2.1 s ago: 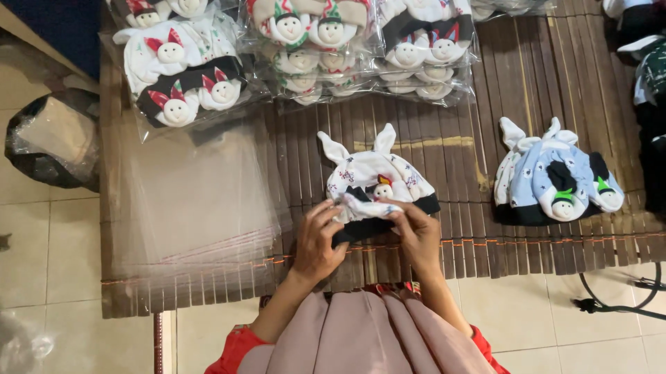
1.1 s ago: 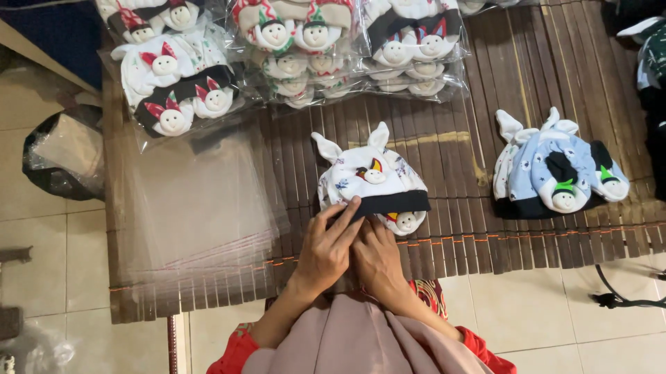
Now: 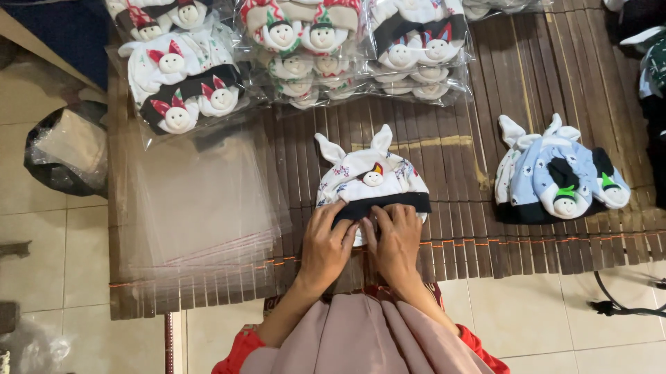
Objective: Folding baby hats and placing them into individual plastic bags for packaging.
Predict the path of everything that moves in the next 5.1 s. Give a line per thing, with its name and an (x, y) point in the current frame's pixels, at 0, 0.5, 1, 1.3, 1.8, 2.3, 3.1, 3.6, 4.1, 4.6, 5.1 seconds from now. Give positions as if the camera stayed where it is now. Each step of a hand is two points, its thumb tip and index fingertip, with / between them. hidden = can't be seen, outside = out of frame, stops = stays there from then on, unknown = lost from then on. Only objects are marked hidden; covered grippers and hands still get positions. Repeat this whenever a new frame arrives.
white bootie with red and yellow ears: (359, 234) (358, 238) (356, 236) (359, 233) (363, 224) (355, 231) (341, 242) (346, 239) (350, 237) (358, 236) (399, 225)
left hand: (357, 221)/(352, 221) (353, 233)/(354, 230) (340, 227)/(347, 222) (352, 236)/(360, 231) (376, 234)/(374, 224) (402, 222)/(389, 220) (404, 225)/(402, 224) (380, 210)/(387, 198) (328, 225)/(319, 205) (312, 223)/(307, 205) (250, 222)/(237, 221)
right hand: (364, 219)/(371, 210) (365, 226)/(360, 225) (375, 217)/(370, 211) (424, 217)/(418, 211) (410, 220)/(416, 218) (404, 221)/(410, 215) (411, 221)/(410, 218) (423, 207)/(426, 203) (347, 245)/(347, 232) (374, 232)/(366, 221) (421, 188)/(436, 178)

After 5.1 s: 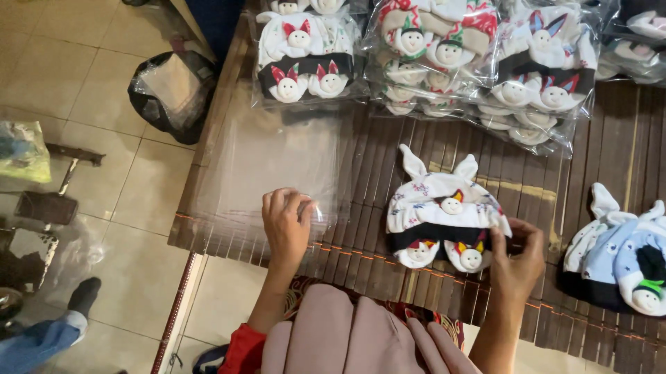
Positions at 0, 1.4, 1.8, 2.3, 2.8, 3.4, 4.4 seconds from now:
white floral baby hat with ears: (447, 210) (486, 212) (486, 212) (492, 223) (482, 216) (473, 210) (455, 261)
white bootie with red and yellow ears: (417, 251) (417, 251) (417, 251) (417, 251) (460, 262) hidden hidden
white bootie with red and yellow ears: (468, 256) (506, 256) (506, 256) (507, 264) hidden hidden hidden
clear plastic bag: (273, 171) (378, 197) (375, 199) (389, 188) (388, 184) (383, 182) (424, 213)
left hand: (319, 207)/(309, 202) (392, 265)/(391, 234) (385, 259)/(383, 235) (378, 238)/(394, 227) (389, 242)/(399, 235) (373, 246)/(388, 240) (415, 268)/(420, 255)
right hand: (493, 228)/(512, 223) (402, 251)/(439, 213) (399, 247)/(438, 216) (509, 243)/(561, 238) (495, 237)/(537, 215) (423, 260)/(450, 227) (452, 311)/(460, 285)

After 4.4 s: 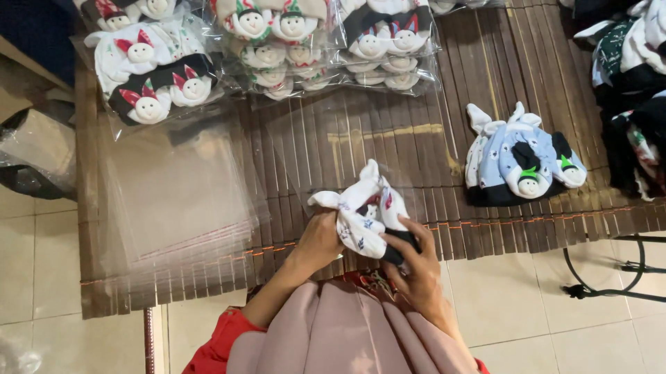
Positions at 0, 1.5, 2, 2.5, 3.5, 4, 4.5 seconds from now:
white floral baby hat with ears: (373, 216) (388, 218) (388, 216) (389, 216) (390, 214) (378, 206) (366, 193)
clear plastic bag: (338, 182) (342, 168) (342, 173) (341, 173) (340, 166) (330, 168) (318, 163)
left hand: (348, 235)/(347, 222) (362, 234)/(380, 204) (348, 218)/(355, 204) (334, 217)/(341, 200) (338, 220)/(345, 196) (345, 232)/(365, 200) (330, 225)/(357, 190)
right hand: (386, 262)/(383, 236) (391, 270)/(388, 240) (397, 265)/(396, 235) (397, 266)/(396, 236) (396, 265)/(397, 234) (381, 253)/(383, 222) (375, 231)/(382, 204)

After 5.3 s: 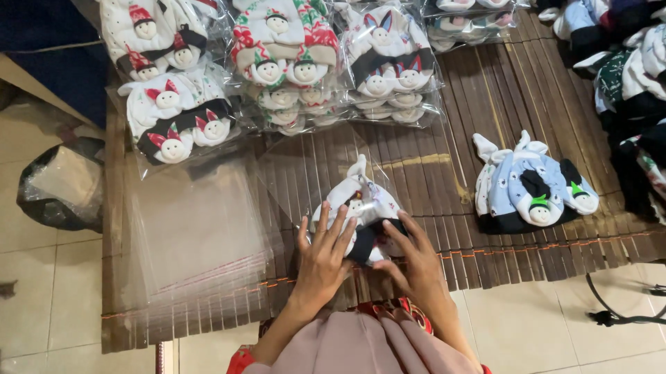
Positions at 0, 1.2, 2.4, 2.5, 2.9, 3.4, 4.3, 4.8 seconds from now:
white floral baby hat with ears: (360, 212) (359, 208) (355, 198) (355, 197) (354, 201) (362, 214) (351, 180) (350, 167)
white bootie with red and yellow ears: hidden (352, 256) (341, 238) (341, 239) (345, 249) (348, 266) (334, 227) (336, 208)
white bootie with red and yellow ears: hidden (388, 245) (384, 228) (386, 226) (392, 226) (400, 244) (385, 212) (379, 198)
clear plastic bag: (338, 197) (346, 193) (350, 195) (349, 194) (347, 197) (357, 206) (350, 196) (352, 187)
left hand: (348, 259)/(355, 218) (345, 258)/(352, 248) (378, 289)/(369, 275) (378, 293)/(368, 284) (376, 298)/(373, 299) (376, 302)/(374, 299) (377, 296)/(378, 287) (364, 295)/(365, 282)
right hand: (373, 265)/(385, 224) (402, 239)/(410, 217) (365, 273)/(360, 246) (363, 270)/(354, 243) (366, 274)/(350, 245) (357, 285)/(354, 246) (339, 236)/(338, 202) (359, 247)/(351, 213)

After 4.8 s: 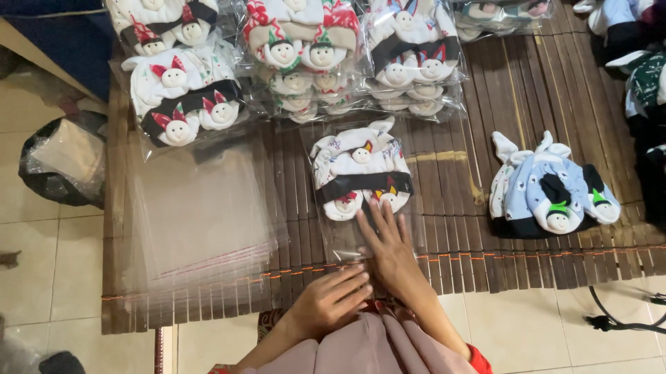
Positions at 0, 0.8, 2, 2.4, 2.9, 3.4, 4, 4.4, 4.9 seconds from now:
white floral baby hat with ears: (361, 164) (360, 168) (365, 170) (360, 169) (377, 173) (552, 92) (513, 64) stops
white bootie with red and yellow ears: (342, 206) (339, 209) (342, 208) (333, 206) (349, 210) (507, 130) (489, 96) stops
white bootie with red and yellow ears: (388, 199) (385, 205) (389, 207) (380, 209) (396, 216) (563, 140) (530, 97) (537, 101) (537, 101)
clear plastic bag: (361, 185) (362, 190) (367, 178) (359, 178) (376, 184) (547, 104) (513, 72) stops
left hand: (365, 300)/(368, 287) (323, 232)/(299, 194) (324, 232)/(320, 222) (308, 219)/(243, 193) (337, 214)/(302, 167) (486, 131)/(494, 99) (517, 174)/(533, 135) (490, 205)/(497, 194) (524, 206)/(518, 198)
right hand: (363, 248)/(358, 212) (418, 214)/(430, 195) (423, 218)/(432, 198) (405, 207)/(429, 179) (418, 213)/(440, 181) (595, 134)/(598, 123) (557, 86)/(550, 76) (595, 129)/(603, 114) (601, 203)/(614, 200)

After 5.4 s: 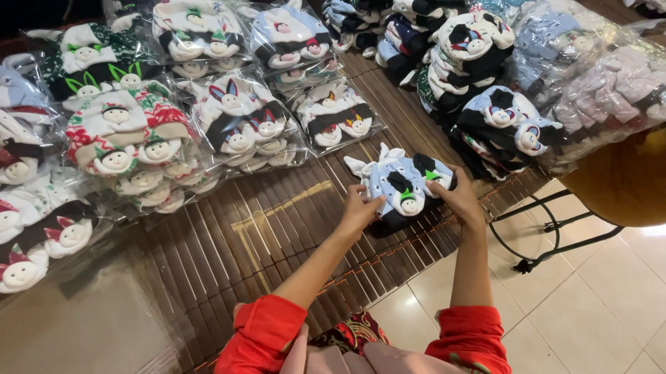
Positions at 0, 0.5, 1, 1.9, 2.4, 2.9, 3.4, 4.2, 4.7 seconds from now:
light blue baby hat: (404, 187) (392, 185) (269, 254) (268, 254) (272, 245) (263, 245) (265, 244) (277, 247) (277, 253)
blue bootie with green ears: (406, 195) (383, 199) (253, 278) (246, 271) hidden hidden hidden (225, 286) (225, 286)
blue bootie with green ears: (434, 177) (417, 176) (295, 247) (331, 233) (291, 270) (292, 268) (297, 271) (304, 274) (306, 276)
left hand: (384, 196)/(366, 189) (360, 198)/(352, 183) (243, 288)/(223, 264) (291, 267)/(294, 258) (277, 264)/(282, 259) (277, 258)/(283, 250) (279, 260)/(282, 251) (290, 290)/(296, 259) (267, 314)/(253, 269)
right hand: (422, 183)/(441, 168) (406, 188)/(431, 159) (310, 258)/(312, 228) (343, 242)/(344, 232) (295, 285)/(285, 279) (294, 283)/(289, 277) (293, 276)/(280, 271) (332, 283)/(308, 272) (304, 277)/(308, 272)

